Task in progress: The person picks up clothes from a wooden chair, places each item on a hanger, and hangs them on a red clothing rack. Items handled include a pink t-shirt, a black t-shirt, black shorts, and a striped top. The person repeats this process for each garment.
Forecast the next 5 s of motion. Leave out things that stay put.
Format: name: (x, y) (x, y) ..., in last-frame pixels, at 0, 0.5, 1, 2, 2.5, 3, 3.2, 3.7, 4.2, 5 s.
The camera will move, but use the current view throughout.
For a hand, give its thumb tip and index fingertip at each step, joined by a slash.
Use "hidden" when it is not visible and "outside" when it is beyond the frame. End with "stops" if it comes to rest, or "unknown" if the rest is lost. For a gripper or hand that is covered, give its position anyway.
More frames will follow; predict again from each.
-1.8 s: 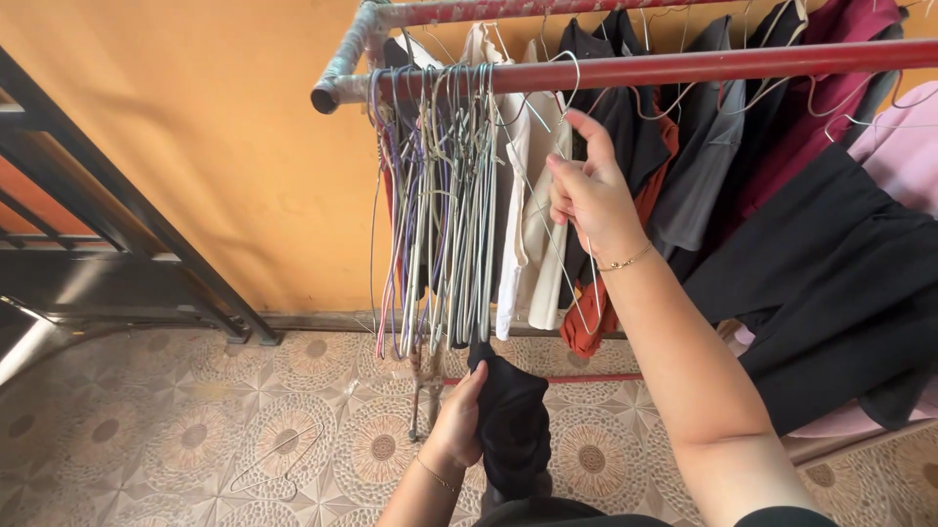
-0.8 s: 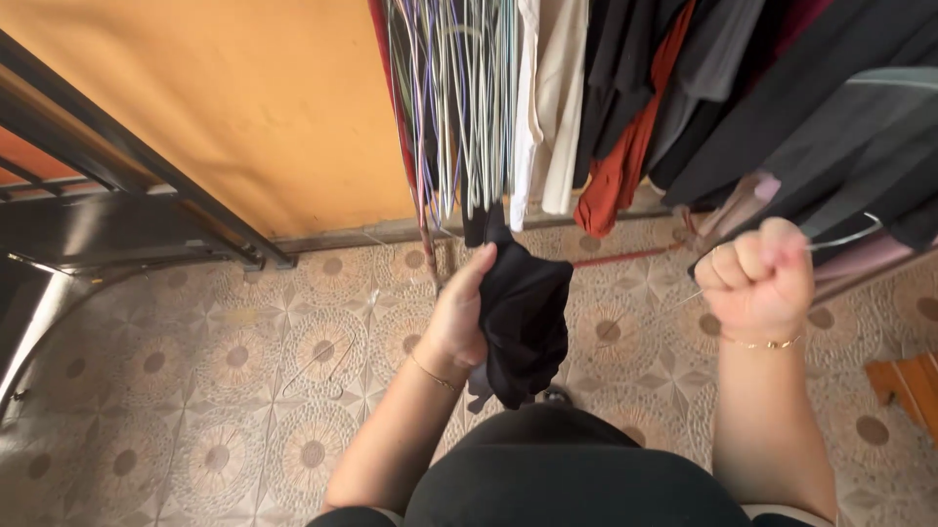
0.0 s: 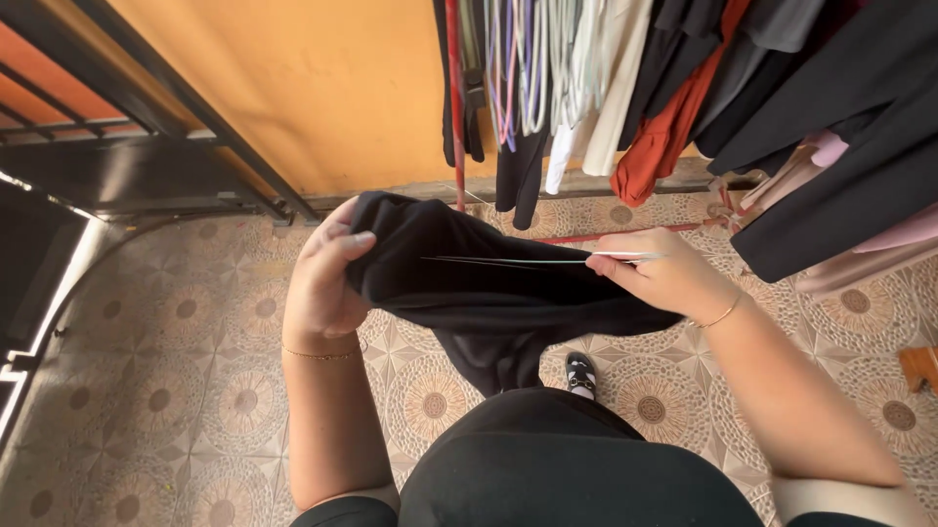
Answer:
black leggings: (491, 293) (552, 338) (589, 325) (923, 327) outside outside outside outside outside outside
pale blue wire hanger: (572, 261) (649, 307) (595, 244) (775, 307) (850, 151) outside outside outside outside outside
left hand: (366, 245)/(379, 196) (456, 274)/(455, 279) (505, 308)/(496, 302) (630, 307)/(683, 301) (754, 244)/(740, 257) (800, 230)/(788, 225) (725, 193)/(700, 210) (792, 107)/(806, 65) (854, 15)/(822, 21) outside
right hand: (594, 264)/(594, 270) (634, 340)/(671, 322) (688, 329)/(681, 253) unknown

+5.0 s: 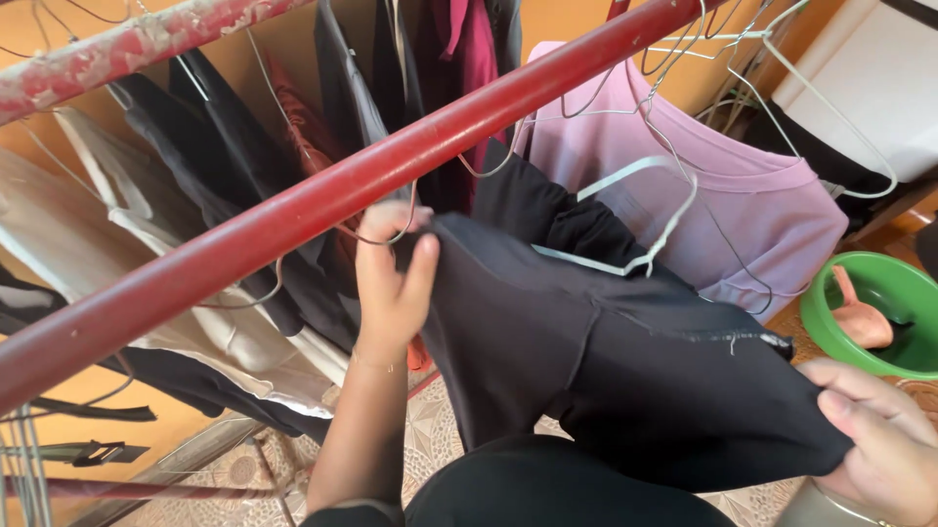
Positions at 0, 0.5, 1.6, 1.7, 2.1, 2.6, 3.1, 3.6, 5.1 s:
black leggings: (608, 366) (577, 315) (499, 306) (495, 308) (495, 316) (496, 319) (495, 319) (496, 320) (559, 331)
pale blue wire hanger: (645, 263) (627, 188) (531, 190) (531, 190) (528, 193) (531, 193) (543, 186) stops
left hand: (434, 243)/(421, 231) (390, 121)/(386, 111) (370, 117)/(374, 115) (367, 116)/(375, 109) (356, 118)/(372, 116) (362, 130)/(364, 106) (364, 152)/(349, 89) (366, 158)/(363, 109) outside
right hand: (835, 406)/(795, 379) (795, 388)/(757, 345) (654, 387)/(656, 340) (652, 389)/(657, 340) (631, 392)/(645, 325) (616, 396)/(634, 316) (642, 380)/(656, 291) (632, 385)/(641, 294) outside

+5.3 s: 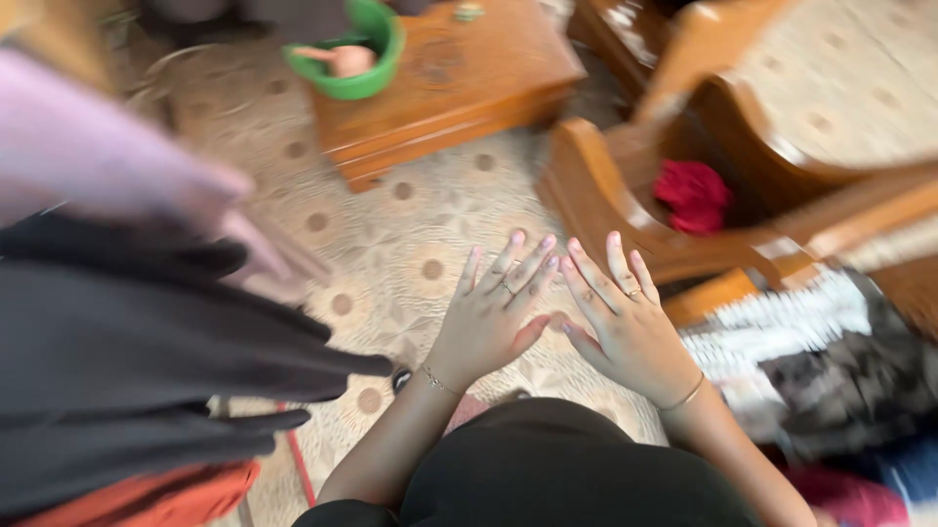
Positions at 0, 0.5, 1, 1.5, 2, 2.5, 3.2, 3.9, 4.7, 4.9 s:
black and white striped top: (769, 334) (769, 334) (769, 334) (769, 334) (769, 334) (769, 334) (930, 289) outside outside outside
left hand: (548, 314)/(559, 258) (703, 397)/(780, 368) (735, 451)/(832, 448) (743, 357)/(821, 345) (745, 366)/(801, 355) (731, 352)/(734, 340) (749, 339)/(739, 338) (837, 391)/(828, 382) outside outside
right hand: (562, 324)/(561, 260) (727, 435)/(783, 376) (749, 488)/(820, 449) (746, 375)/(782, 354) (743, 377)/(780, 356) (710, 361)/(721, 361) (743, 370)/(747, 374) outside outside outside

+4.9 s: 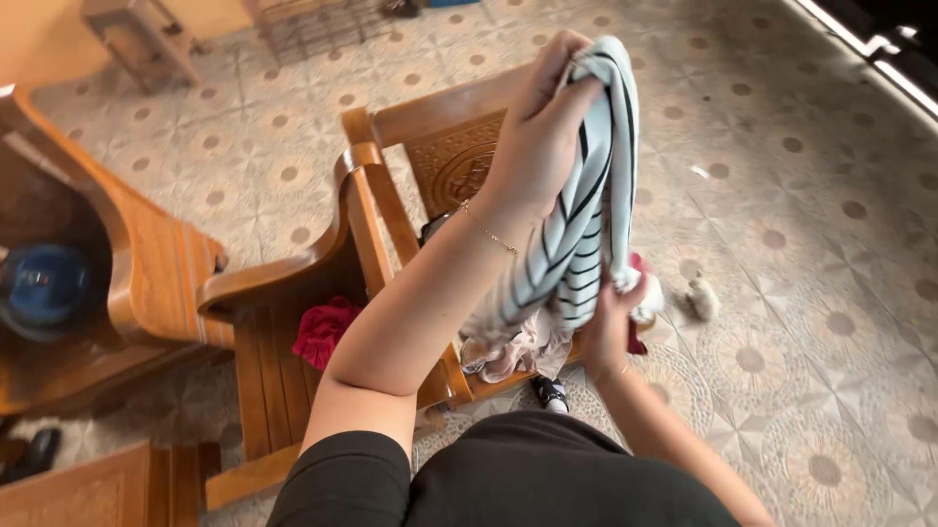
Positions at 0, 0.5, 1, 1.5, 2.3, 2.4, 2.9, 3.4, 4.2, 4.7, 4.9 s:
black and white striped top: (583, 205) (747, 272) outside outside outside outside outside outside outside outside outside
left hand: (596, 84)/(600, 70) (785, 68)/(805, 13) outside/(926, 402) outside outside outside outside outside outside/(751, 515) outside outside
right hand: (605, 278)/(645, 258) (764, 353)/(751, 335) outside outside outside outside outside outside outside outside outside

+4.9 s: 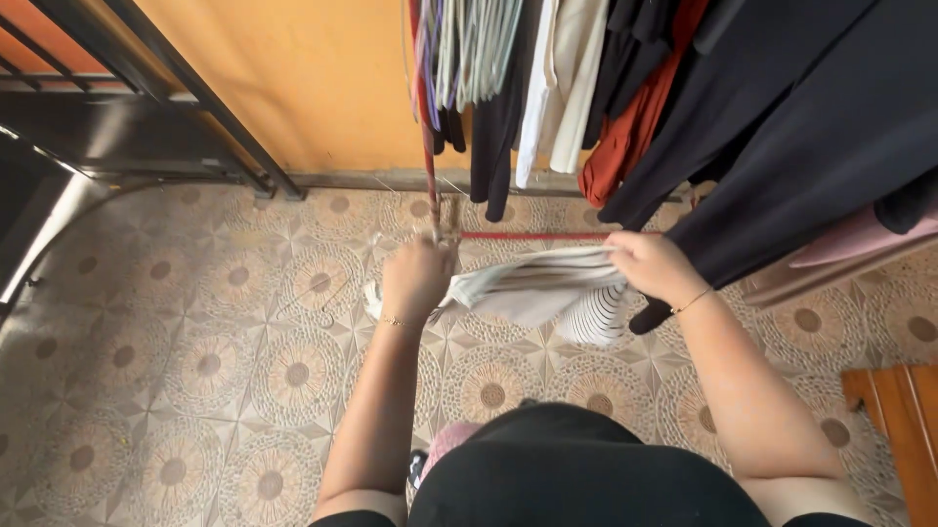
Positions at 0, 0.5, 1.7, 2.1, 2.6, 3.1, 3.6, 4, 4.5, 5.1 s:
black and white striped top: (535, 290) (601, 304) (486, 281) (482, 258) (486, 241) (499, 247) (512, 223) (555, 261) (576, 323) (631, 318)
white hanger: hidden hidden hidden (561, 12) outside (612, 124) (721, 257) (805, 313) (708, 298) (718, 290)
left hand: (455, 256)/(448, 266) (580, 286)/(570, 266) (508, 257)/(522, 261) (503, 239)/(510, 245) (496, 221)/(508, 228) (504, 212)/(520, 215) (562, 172)/(576, 175) (605, 210)/(624, 208) (581, 202)/(606, 207) (549, 228)/(558, 231)
right hand: (615, 259)/(601, 245) (597, 265)/(591, 265) (564, 21)/(552, 27) (559, 11)/(552, 26) outside (608, 183)/(603, 181) (761, 296)/(752, 266) outside/(872, 403) (731, 297)/(708, 283) (726, 298)/(704, 284)

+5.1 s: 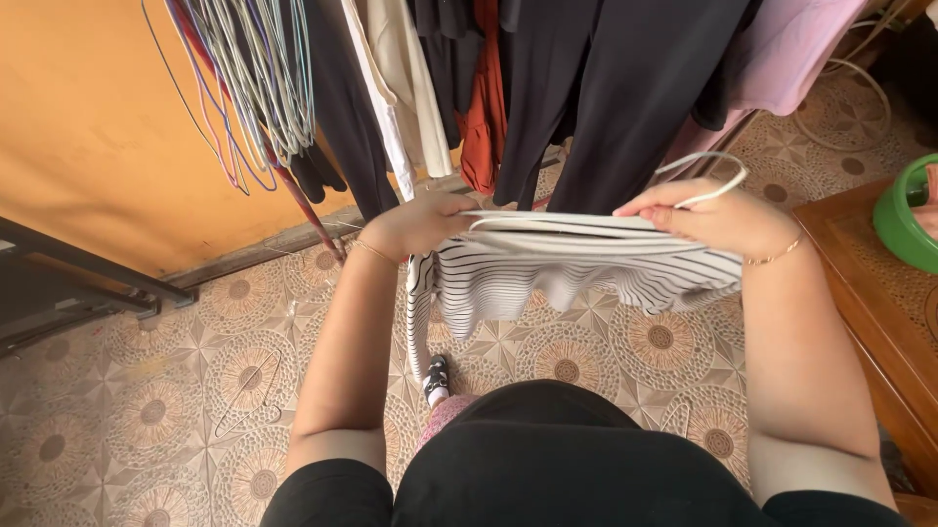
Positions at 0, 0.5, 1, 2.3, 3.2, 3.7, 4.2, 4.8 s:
black and white striped top: (572, 271) (571, 302) (583, 293) (553, 272) (599, 154) (619, 71) (601, 86) (587, 63)
white hanger: (630, 217) (604, 235) (619, 215) (563, 188) (653, 22) outside outside outside
left hand: (468, 219)/(477, 221) (501, 197)/(510, 225) (500, 224)/(488, 211) (473, 203)/(444, 202) (499, 40)/(491, 16) outside outside outside
right hand: (639, 220)/(617, 216) (597, 234)/(580, 236) (612, 211)/(605, 215) (651, 243)/(664, 235) (741, 165)/(719, 147) (767, 60)/(741, 43) (686, 80)/(684, 64) outside

